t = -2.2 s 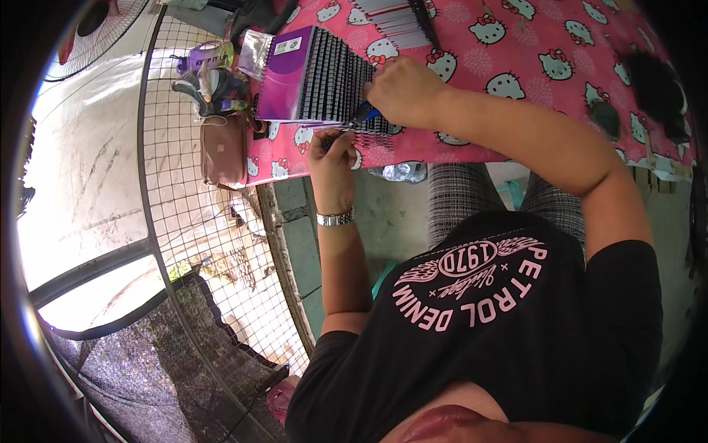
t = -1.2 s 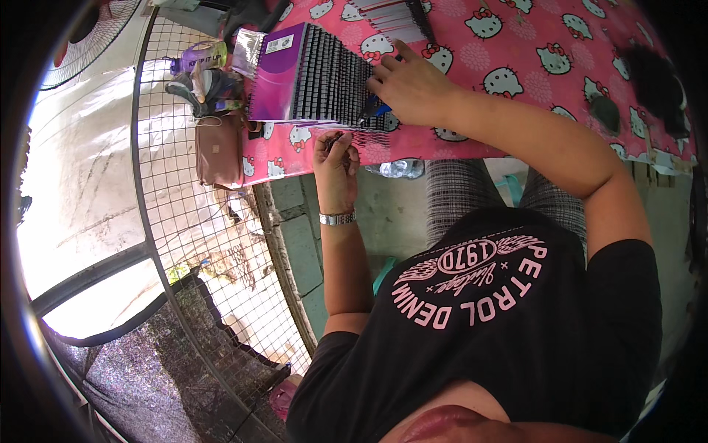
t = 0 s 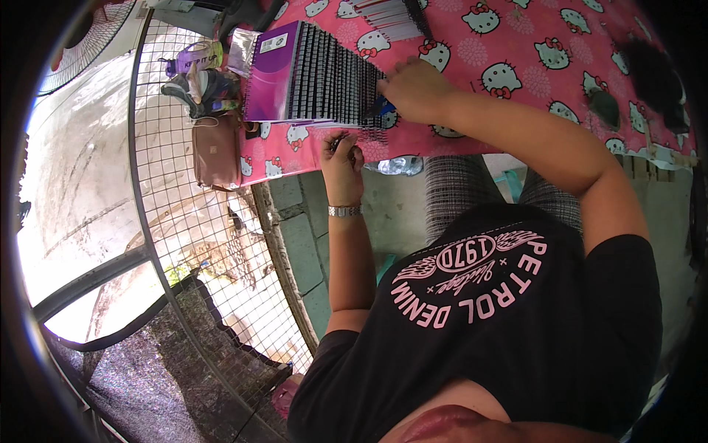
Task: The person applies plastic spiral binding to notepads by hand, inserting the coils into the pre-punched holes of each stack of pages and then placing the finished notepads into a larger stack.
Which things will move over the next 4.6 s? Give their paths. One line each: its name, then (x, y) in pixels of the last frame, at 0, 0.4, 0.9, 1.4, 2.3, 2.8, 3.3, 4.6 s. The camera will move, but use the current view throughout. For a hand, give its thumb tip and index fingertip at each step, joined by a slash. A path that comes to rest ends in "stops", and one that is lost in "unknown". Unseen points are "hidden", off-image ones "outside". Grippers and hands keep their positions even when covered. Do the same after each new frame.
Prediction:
blue-handled cutting pliers: (383, 109) (385, 111) (389, 111) (392, 113) (389, 120) stops
bunch of black coil offcuts: (337, 142) (339, 142) (344, 142) (350, 139) (354, 139) (360, 139) (362, 139) (372, 137)
left hand: (351, 135)/(343, 132) (357, 134)/(345, 130) (363, 133)/(347, 129) (371, 133)/(354, 129) (371, 136)/(356, 132) (378, 131)/(363, 131) (379, 133)/(362, 132) (386, 134)/(366, 131)
right hand: (396, 97)/(393, 92) (401, 103)/(397, 98) (399, 99)/(395, 94) (400, 99)/(396, 91) (402, 108)/(400, 101) (405, 111)/(401, 106) (406, 113)/(406, 108) (404, 114)/(407, 112)

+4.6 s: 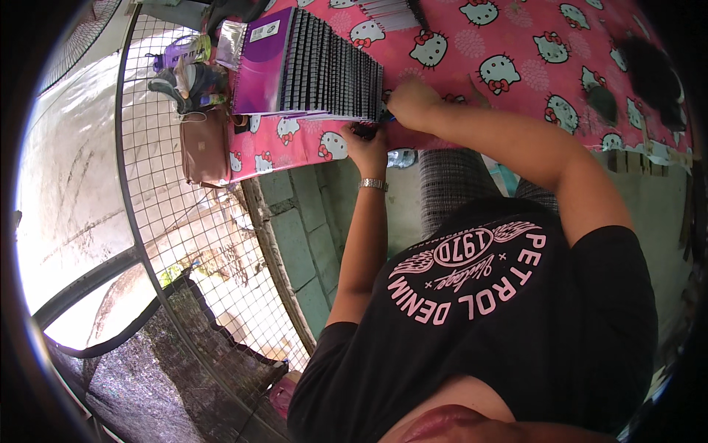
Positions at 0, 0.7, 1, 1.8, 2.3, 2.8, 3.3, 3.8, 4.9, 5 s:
blue-handled cutting pliers: (386, 113) (418, 113) (415, 106) (350, 131) (347, 103) (349, 99) (353, 95) (361, 116) (370, 99) (370, 116)
left hand: (379, 128)/(358, 125) (360, 158)/(362, 153) (315, 168)/(313, 168) (305, 76)/(288, 54) (302, 84)/(285, 52) (305, 84)/(282, 47) (304, 87)/(279, 45) (302, 91)/(278, 49) stops
right hand: (397, 107)/(400, 105) (422, 115)/(415, 95) (421, 110)/(415, 87) (343, 138)/(337, 129) (345, 118)/(344, 102) (352, 104)/(348, 80) (352, 110)/(344, 94) (361, 127)/(356, 115) (363, 112)/(361, 104) (366, 125)/(368, 117)

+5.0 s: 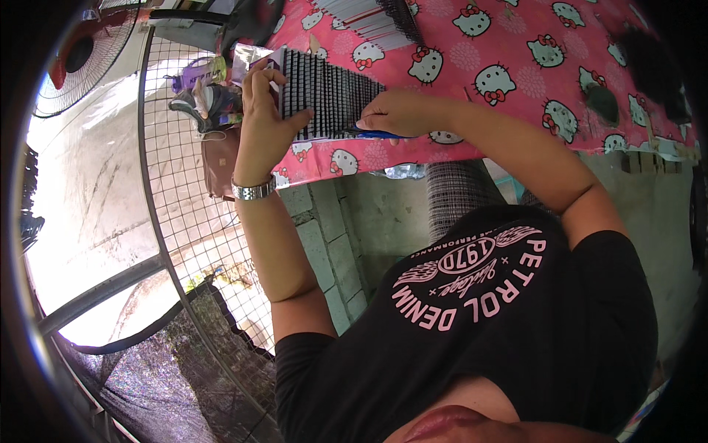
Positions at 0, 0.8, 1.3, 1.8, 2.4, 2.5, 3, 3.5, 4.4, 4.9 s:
blue-handled cutting pliers: (374, 133) (371, 127) (376, 134) (380, 120) (382, 121) (381, 135) (387, 119) (386, 123) (389, 125) (391, 128)
left hand: (307, 113)/(281, 79) (303, 112)/(281, 72) (306, 113)/(281, 72) (303, 111)/(278, 61) (306, 110)/(282, 77) stops
right hand: (369, 143)/(373, 134) (374, 143)/(373, 133) (373, 145)/(373, 139) (371, 123)/(379, 120) (379, 137)/(377, 127) (383, 144)/(384, 138) (378, 128)/(380, 120) (386, 132)/(381, 118) (391, 131)/(385, 119) (397, 138)/(387, 124)

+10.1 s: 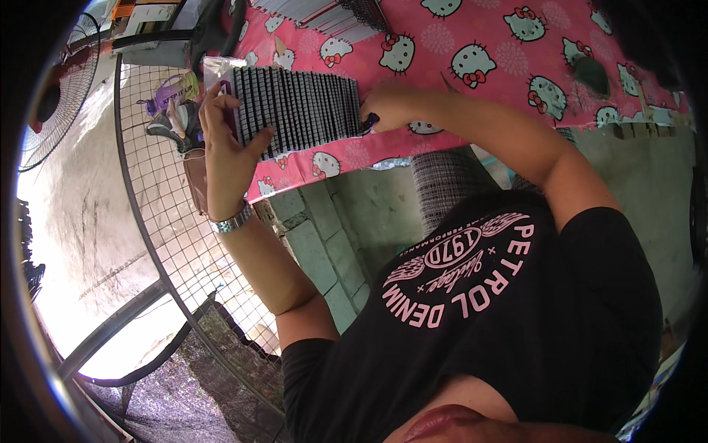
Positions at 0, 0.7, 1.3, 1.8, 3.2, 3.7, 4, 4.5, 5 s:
stack of purple spiral notepads: (288, 110) (287, 113) (287, 113) (276, 114) (210, 51) (211, 59) stops
blue-handled cutting pliers: (370, 122) (386, 124) (390, 129) (462, 40) stops
stack of red spiral notepads: (327, 14) (327, 14) (327, 14) (327, 14) (327, 14) outside outside (332, 48) (331, 95)
left hand: (267, 131)/(236, 100) (270, 130)/(239, 99) (267, 130)/(236, 103) (297, 164)/(311, 154) (216, 83)/(235, 66) (292, 33)/(311, 23) (308, 22)/(325, 9) (315, 80)/(333, 63) (234, 136)/(234, 117)
right hand: (377, 132)/(369, 121) (374, 133)/(379, 131) (369, 136)/(376, 132) (342, 115)/(349, 94) (260, 60)/(261, 48) (444, 75)/(430, 55) (367, 19)/(377, 5) (375, 99)/(390, 76) (344, 110)/(324, 43)

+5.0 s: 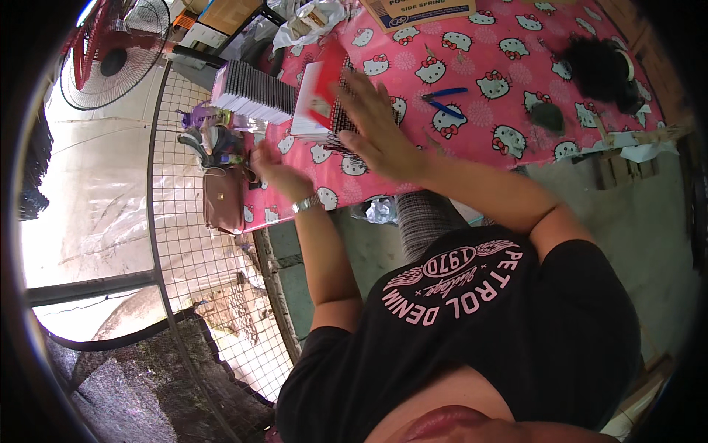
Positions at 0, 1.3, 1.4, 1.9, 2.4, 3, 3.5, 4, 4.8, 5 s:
blue-handled cutting pliers: (440, 101) (351, 116) (347, 116) (361, 115) (364, 119) (360, 132) (363, 132) (365, 136) (378, 132) (370, 138)
left hand: (259, 153)/(260, 141) (332, 143)/(328, 146) (332, 144)/(329, 145) (306, 148)/(323, 144) (329, 145)/(330, 145) (339, 152)/(339, 152) (342, 153)/(342, 154) (349, 150)/(348, 152) (340, 156)/(336, 154) (352, 156)/(344, 153)
right hand: (342, 131)/(336, 89) (372, 106)/(345, 92) (366, 111)/(341, 93) (377, 103)/(371, 91) (380, 104)/(371, 96) (382, 125)/(371, 113) (390, 129)/(380, 117) (382, 125)/(379, 120) (390, 121)/(384, 114) (387, 128)/(380, 122)

